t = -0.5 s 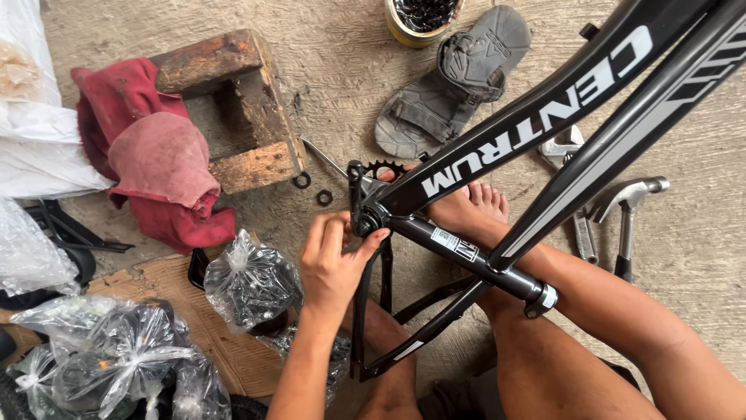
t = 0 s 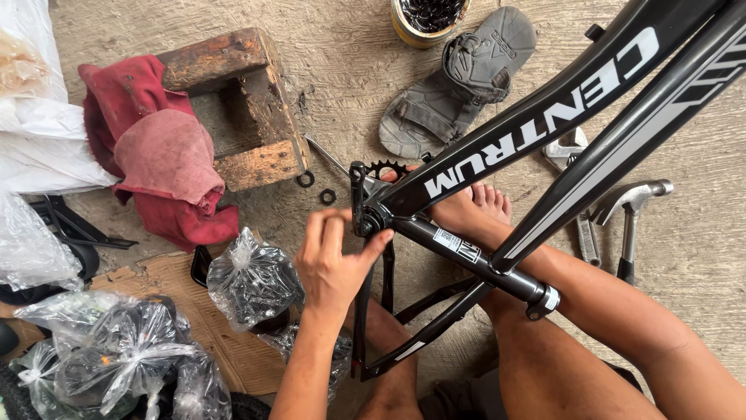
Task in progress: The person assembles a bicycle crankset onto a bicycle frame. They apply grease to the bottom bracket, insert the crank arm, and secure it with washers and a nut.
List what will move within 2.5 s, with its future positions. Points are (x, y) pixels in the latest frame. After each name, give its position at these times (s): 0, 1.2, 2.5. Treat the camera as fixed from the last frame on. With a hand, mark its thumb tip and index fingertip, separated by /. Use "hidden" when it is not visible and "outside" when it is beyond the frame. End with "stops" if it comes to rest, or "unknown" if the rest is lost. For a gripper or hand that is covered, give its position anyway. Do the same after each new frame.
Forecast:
left hand: (387, 233)/(348, 222) (384, 233)/(354, 215) (393, 227)/(365, 201)

